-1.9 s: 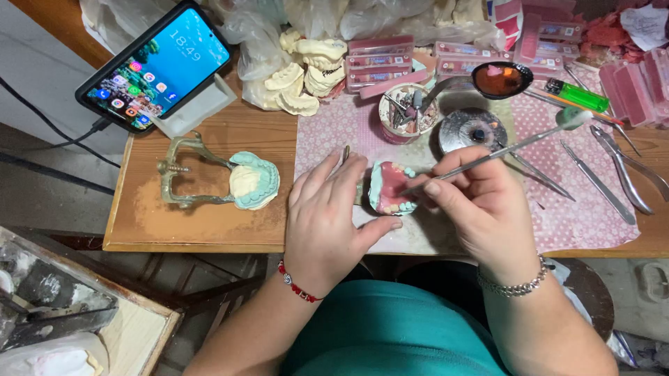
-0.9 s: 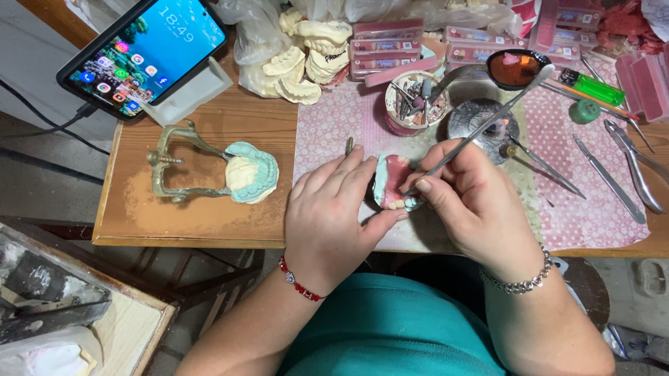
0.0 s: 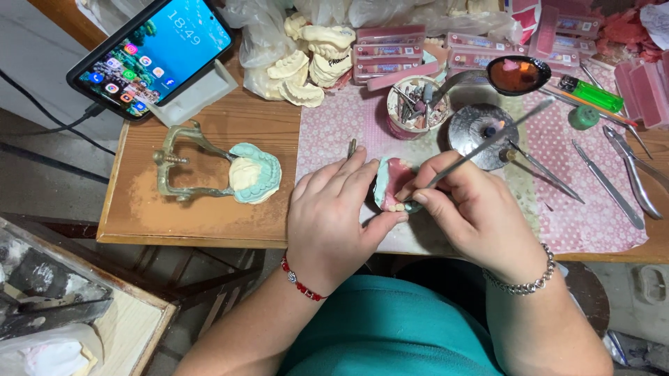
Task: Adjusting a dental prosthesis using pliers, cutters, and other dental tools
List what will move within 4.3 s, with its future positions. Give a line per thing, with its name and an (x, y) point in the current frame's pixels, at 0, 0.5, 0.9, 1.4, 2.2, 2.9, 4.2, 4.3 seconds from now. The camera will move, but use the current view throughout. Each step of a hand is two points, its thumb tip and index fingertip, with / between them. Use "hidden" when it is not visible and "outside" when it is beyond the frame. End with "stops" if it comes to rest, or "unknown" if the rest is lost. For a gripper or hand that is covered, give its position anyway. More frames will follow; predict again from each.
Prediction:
long steel wax spatula: (479, 149) (614, 212) (590, 144) stops
pointed steel wax carver: (547, 173) (547, 173) (547, 173) (548, 167) (595, 215) (586, 188) (479, 270) (478, 271)
left hand: (407, 213)/(376, 163) (408, 214)/(379, 163) (409, 223)/(403, 198) (406, 208)/(407, 208) (316, 147)/(302, 156) (398, 217)/(394, 185) (399, 212)/(399, 191) (400, 213)/(397, 192)
right hand: (418, 193)/(421, 191) (482, 201)/(486, 198) (594, 175)/(592, 158) (566, 170)/(563, 162) (553, 186)/(576, 175) (543, 172)/(535, 149) (432, 246)/(450, 257) (430, 246)/(451, 258)

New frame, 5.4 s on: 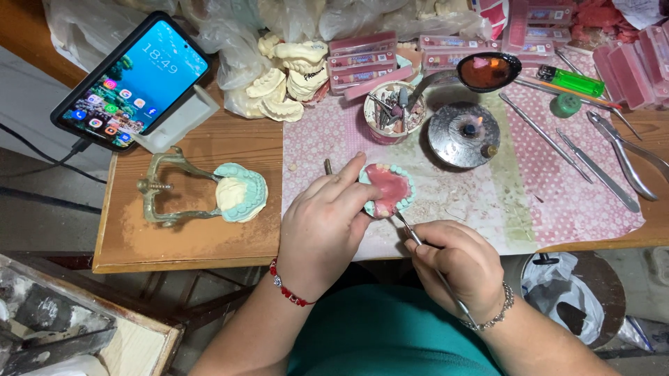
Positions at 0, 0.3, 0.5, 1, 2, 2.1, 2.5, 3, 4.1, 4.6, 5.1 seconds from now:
pointed steel wax carver: (436, 269) (435, 270) (433, 270) (442, 264) (439, 262) (440, 263) (440, 263) (436, 262) (413, 247) (419, 253) (479, 252)
right hand: (412, 249)/(423, 252) (409, 246)/(418, 252) (408, 243)/(421, 253) (408, 243)/(430, 252) (406, 240)/(426, 252) (406, 242)/(427, 253) (408, 241)/(428, 254) (403, 241)/(426, 253) (404, 239)/(412, 242) (405, 237)/(417, 243) (441, 225)/(459, 224)

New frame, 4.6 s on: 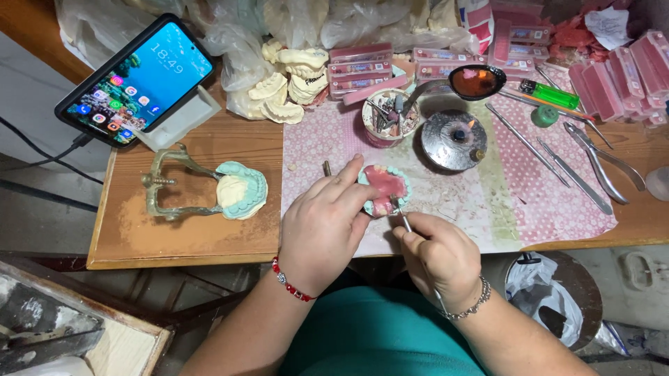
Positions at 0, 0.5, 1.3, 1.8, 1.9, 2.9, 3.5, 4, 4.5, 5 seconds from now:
pointed steel wax carver: (415, 249) (474, 246) (433, 197) (503, 192) (547, 139) (451, 209) (568, 113) (553, 63) (542, 148) (513, 167)
pink wax denture on mounted cast: (384, 190) (384, 191) (383, 192) (383, 191) (382, 191) (377, 172) stops
left hand: (361, 214)/(377, 197) (358, 216)/(372, 197) (357, 216)/(360, 163) (351, 219)/(354, 201) (353, 221)/(354, 201) (356, 198)/(354, 179) (351, 202)/(353, 186) (354, 205)/(354, 187) (365, 204)/(353, 186) (372, 200)/(354, 184)
right hand: (401, 234)/(412, 239) (435, 222)/(453, 220) (411, 198)/(413, 203) (474, 161)/(499, 177) (497, 139)/(530, 157) (420, 207)/(445, 217) (530, 87)/(557, 112) (504, 69)/(552, 58) (566, 151)/(565, 146) (521, 169)/(517, 163)

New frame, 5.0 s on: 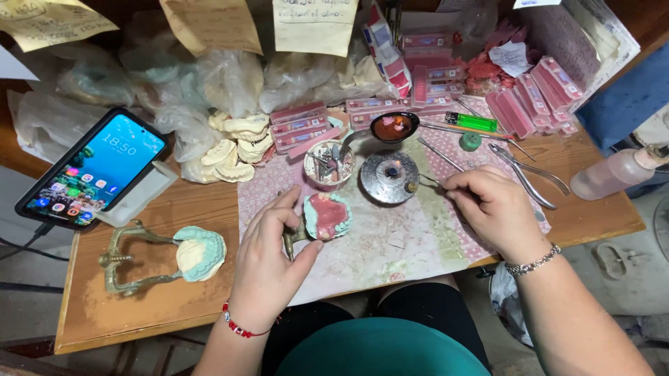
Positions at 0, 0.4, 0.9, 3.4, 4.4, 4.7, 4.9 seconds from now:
red-handled wire cutters: hidden hidden hidden (514, 240) (356, 304) (373, 257) (368, 294)
loop of steel wire: hidden hidden hidden outside outside (264, 353) (297, 361)
left hand: (317, 243)/(296, 232) (326, 254)/(304, 230) (241, 342)/(220, 371) outside outside outside outside
right hand: (451, 192)/(447, 187) (484, 193)/(478, 191) (502, 291)/(493, 272) (511, 277)/(508, 234) (334, 361)/(332, 354) (357, 313)/(354, 300) (361, 340)/(359, 342)

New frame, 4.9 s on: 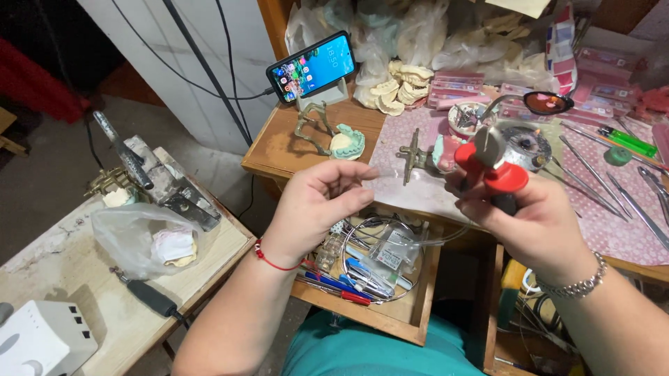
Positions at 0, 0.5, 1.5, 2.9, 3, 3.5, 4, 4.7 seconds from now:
red-handled wire cutters: (492, 171) (465, 197) (398, 231) (388, 245) (388, 245) (386, 245) (385, 246) (384, 262)
loop of steel wire: (413, 204) (399, 205) (345, 239) (302, 207) (303, 207) (303, 208) (303, 208) (318, 220)
left hand: (371, 196)/(376, 173) (349, 190)/(353, 193) (311, 233)/(332, 210) (356, 254)/(369, 225) (357, 253)/(370, 226) (356, 254)/(368, 226) (355, 255)/(370, 228) (359, 250)/(357, 259)
right hand: (468, 209)/(467, 206) (448, 221)/(447, 214) (395, 272)/(401, 254) (411, 269)/(387, 257) (406, 268)/(385, 254) (401, 264)/(385, 253) (406, 263)/(386, 255) (402, 273)/(384, 243)

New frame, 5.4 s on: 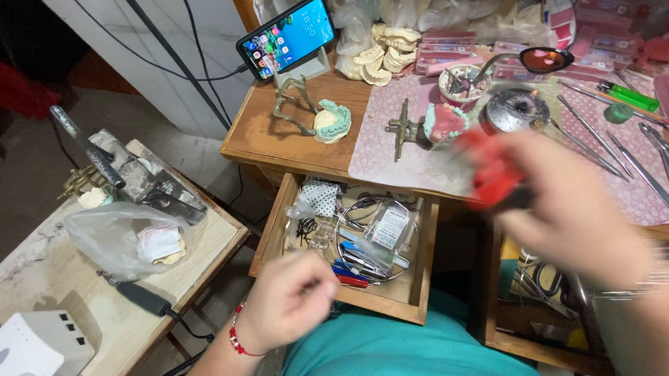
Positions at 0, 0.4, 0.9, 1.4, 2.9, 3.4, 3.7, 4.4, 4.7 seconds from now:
steel dental pliers: (657, 143) (657, 143) (657, 143) (657, 143) (663, 35) (498, 80) (521, 60) (498, 106) (453, 148)
red-handled wire cutters: (491, 169) (658, 270) (626, 268) (633, 252) hidden hidden hidden hidden hidden
short piece of wire: hidden hidden hidden hidden (432, 121) (451, 127) (455, 130) (444, 143) (431, 148)
wooden drawer with pens and wire: (348, 243) (348, 243) (348, 243) (358, 196) hidden hidden hidden hidden hidden
wooden drawer with hand tools: (570, 298) (570, 298) (570, 298) outside hidden hidden hidden hidden hidden
left hand: (331, 283)/(328, 294) (362, 270)/(349, 270) (327, 288)/(317, 288) (331, 247)/(331, 252) (420, 129)/(429, 121) (430, 112)/(449, 109) (416, 108)/(426, 102) (445, 138)/(432, 138) (433, 140)/(424, 137)
right hand: (482, 202)/(480, 164) outside/(655, 268) (604, 296)/(652, 274) (596, 310)/(648, 304) outside (451, 151)/(454, 132) (469, 132)/(469, 131) (451, 161)/(452, 153) (448, 183)/(427, 171)

